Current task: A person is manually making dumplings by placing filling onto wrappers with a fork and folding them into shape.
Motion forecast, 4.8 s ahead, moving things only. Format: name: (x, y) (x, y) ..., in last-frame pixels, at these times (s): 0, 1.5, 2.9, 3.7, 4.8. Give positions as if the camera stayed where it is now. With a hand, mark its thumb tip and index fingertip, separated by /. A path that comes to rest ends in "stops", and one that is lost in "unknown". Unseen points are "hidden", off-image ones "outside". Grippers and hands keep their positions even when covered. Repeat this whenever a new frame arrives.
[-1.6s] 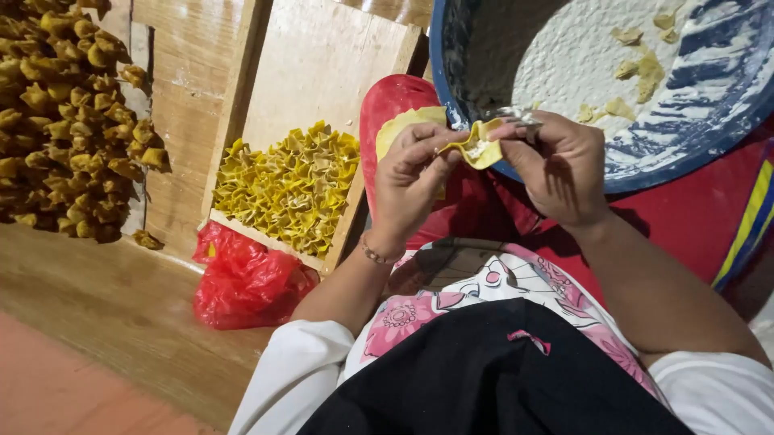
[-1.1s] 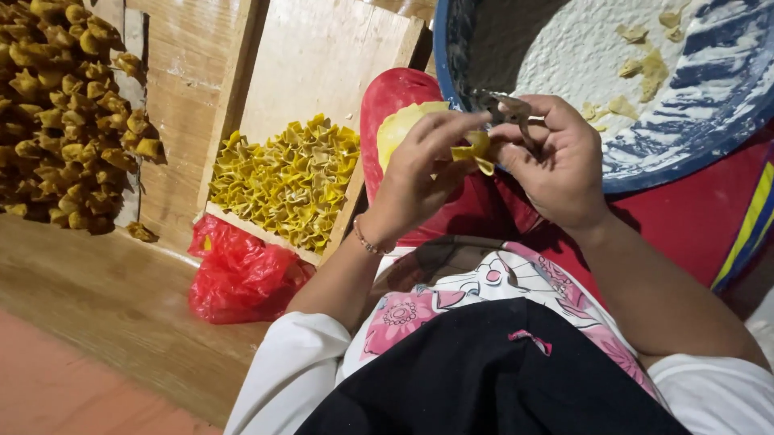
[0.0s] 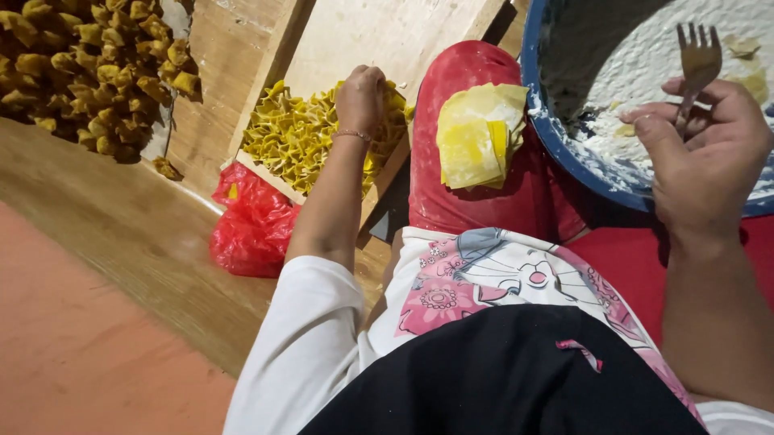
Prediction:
metal fork: (692, 91) (611, 89) (627, 118) (670, 87) (656, 107)
yellow dumpling wrapper: (469, 151) (456, 108) (571, 127) (463, 112) hidden
left hand: (377, 79)/(381, 90) (431, 101)/(441, 104) (562, 136)/(572, 119) (490, 112)/(496, 95) (432, 112)/(439, 123)
right hand: (638, 106)/(668, 88) (628, 107)/(621, 101) (574, 128)/(593, 109) (606, 109)/(648, 83) (675, 120)/(665, 113)

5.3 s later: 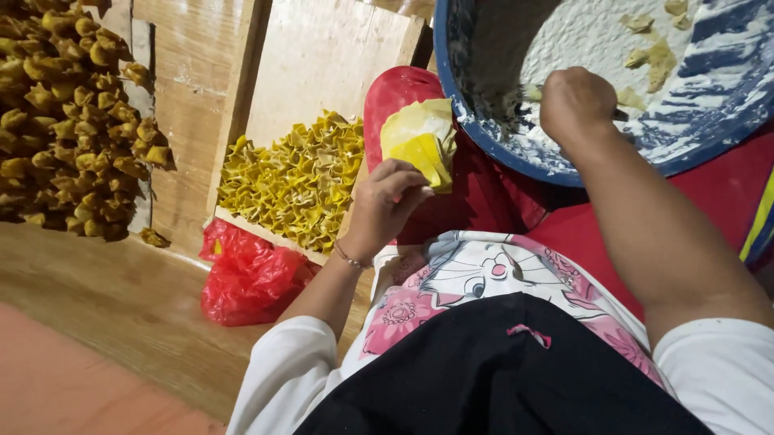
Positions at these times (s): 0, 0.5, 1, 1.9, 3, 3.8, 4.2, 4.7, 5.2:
metal fork: (536, 93) (518, 80) (503, 93) (527, 82) (498, 107) (509, 134) (513, 106) (536, 80) (524, 87)
yellow dumpling wrapper: (420, 160) (383, 130) (397, 111) (411, 117) (428, 114) (466, 139) (467, 134) (399, 129) (350, 105)
left hand: (429, 189)/(425, 182) (362, 122)/(361, 129) (362, 104)/(394, 101) (370, 114)/(399, 107) (397, 116)/(419, 109) (458, 142)/(458, 127) (458, 138)/(455, 113) (400, 139)/(401, 124) (350, 111)/(352, 113)
right hand: (569, 111)/(560, 114) (531, 88)/(526, 81) (518, 96)/(513, 90) (543, 88)/(539, 86) (516, 98)/(499, 74) (481, 135)/(487, 118) (487, 131)/(496, 89) (520, 102)/(531, 77) (525, 107)/(525, 80)

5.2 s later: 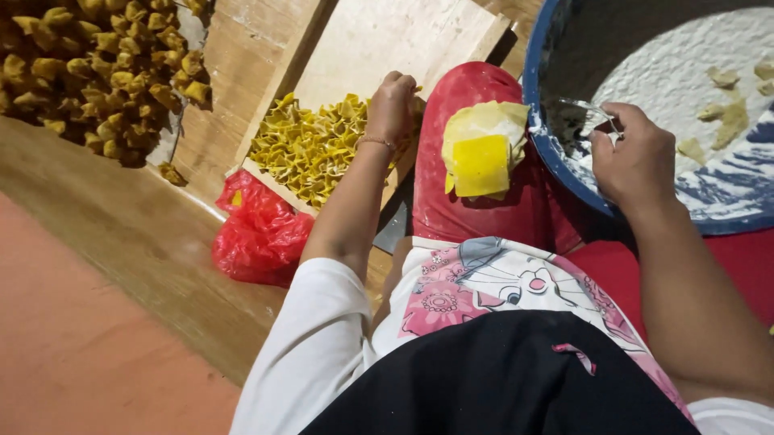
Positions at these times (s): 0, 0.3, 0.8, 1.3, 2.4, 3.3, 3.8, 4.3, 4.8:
metal fork: (601, 114) (605, 115) (612, 118) (579, 114) (584, 123) (648, 108) (607, 119) (616, 100) (664, 79)
yellow dumpling wrapper: (480, 166) (480, 166) (477, 158) (479, 155) (496, 119) (546, 122) (544, 132) (530, 141) (363, 84)
left hand: (411, 95)/(413, 98) (419, 108)/(421, 103) (496, 180)/(497, 172) (475, 156)/(475, 159) (483, 98)/(505, 98) (539, 161)/(540, 93) (546, 129)/(552, 121) (535, 146)/(546, 135) (364, 80)/(362, 78)
right hand: (597, 133)/(604, 107) (623, 138)/(607, 115) (637, 146)/(629, 138) (609, 132)/(594, 132) (600, 131)/(598, 115) (587, 113)/(590, 115) (561, 131)/(579, 106) (570, 128)/(591, 100) (621, 96)/(643, 72)

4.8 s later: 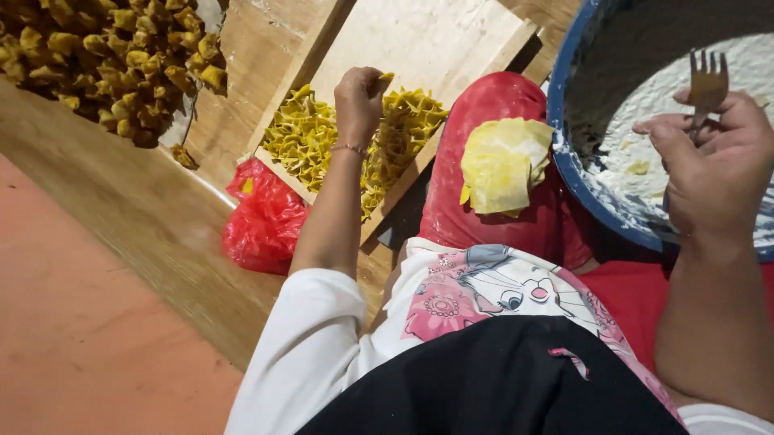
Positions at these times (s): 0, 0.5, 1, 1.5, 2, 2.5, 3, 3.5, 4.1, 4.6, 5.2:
metal fork: (703, 106) (674, 126) (626, 151) (625, 170) (605, 153) (622, 132) (628, 143) (700, 117) (665, 114) (646, 126) (689, 143)
yellow dumpling wrapper: (498, 182) (498, 182) (497, 175) (502, 172) (507, 159) (553, 121) (547, 103) (610, 122) (602, 129) (584, 142) (348, 89)
left hand: (386, 79)/(384, 78) (376, 104)/(382, 107) (516, 197)/(515, 189) (487, 166)/(493, 163) (507, 150)/(511, 135) (547, 86)/(554, 121) (515, 86)/(538, 98) (594, 158)/(600, 106) (594, 131)/(634, 94) (583, 163)/(592, 141) (348, 93)/(352, 96)
right hand: (654, 119)/(680, 97) (673, 151)/(654, 134) (643, 163)/(637, 157) (645, 181)/(641, 188) (617, 161)/(603, 163) (641, 148)/(636, 135) (644, 154)/(641, 152) (644, 118)/(648, 119) (612, 134)/(645, 108) (596, 135)/(629, 136) (651, 157)/(669, 152)

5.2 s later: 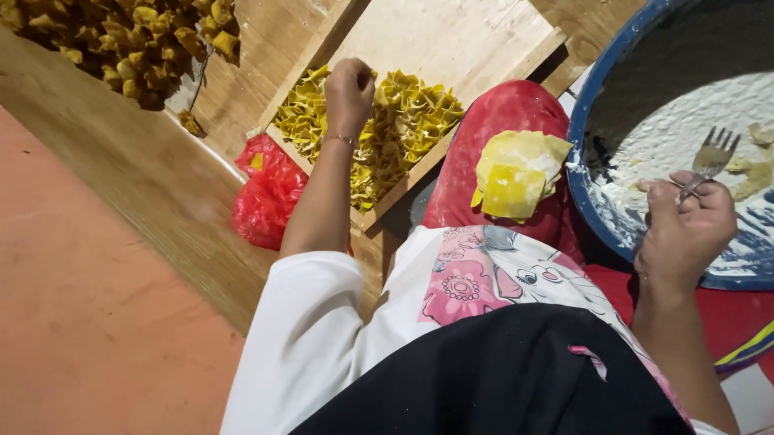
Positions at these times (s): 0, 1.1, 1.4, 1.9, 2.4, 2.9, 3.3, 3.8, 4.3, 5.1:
metal fork: (699, 176) (637, 140) (625, 150) (617, 156) (578, 168) (582, 173) (568, 183) (640, 174) (611, 181) (656, 172)
yellow dumpling wrapper: (370, 76) (380, 63) stops
yellow dumpling wrapper: (512, 191) (511, 190) (511, 189) (521, 175) (527, 173) (484, 138) (522, 151) (567, 171) (570, 180) (415, 119)
left hand: (369, 77)/(373, 81) (517, 218)/(521, 208) (512, 218)/(509, 208) (522, 169)/(520, 167) (536, 180)/(537, 175) (451, 111)/(478, 111) (493, 136)/(513, 132) (544, 179)/(567, 154) (565, 182)/(575, 172) (407, 118)/(408, 124)
right hand: (660, 184)/(679, 182) (645, 157)/(644, 151) (639, 165)/(632, 162) (630, 177)/(622, 167) (550, 187)/(576, 166) (591, 190)/(590, 180) (577, 191)/(576, 186) (611, 175)/(614, 176) (587, 183)/(602, 176) (651, 192)/(653, 175)

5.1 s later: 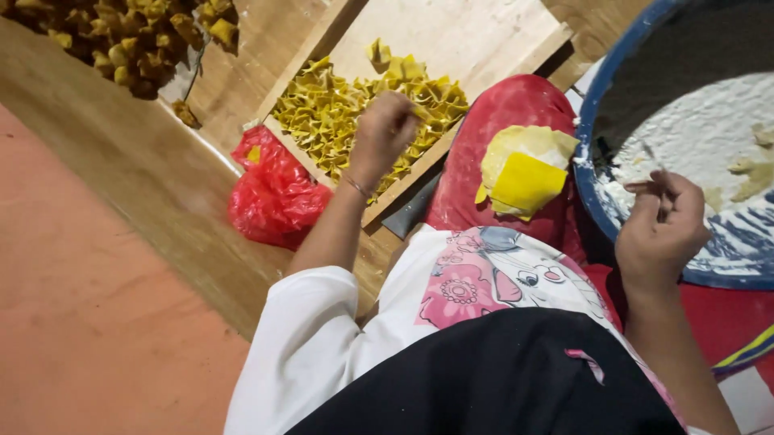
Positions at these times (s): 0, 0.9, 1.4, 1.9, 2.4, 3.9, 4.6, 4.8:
metal fork: (660, 172) (618, 176) (617, 179) (620, 180) (626, 178) (672, 157) (633, 155) (629, 159)
yellow dumpling wrapper: (421, 114) (410, 70) stops
yellow dumpling wrapper: (527, 184) (527, 184) (527, 184) (527, 184) (527, 184) (531, 178) (520, 157) (535, 144)
left hand: (412, 113)/(414, 119) (380, 51)/(371, 54) (370, 74)/(374, 72) (491, 75)/(519, 62) (564, 121)/(575, 130) (532, 213)/(544, 193) (520, 153)/(524, 147) (545, 136)/(552, 126)
right hand: (656, 191)/(658, 174) (625, 187)/(627, 172) (626, 189)/(626, 175) (628, 191)/(627, 176) (635, 191)/(631, 175) (673, 177)/(679, 158) (646, 186)/(639, 181) (647, 173)/(640, 165)

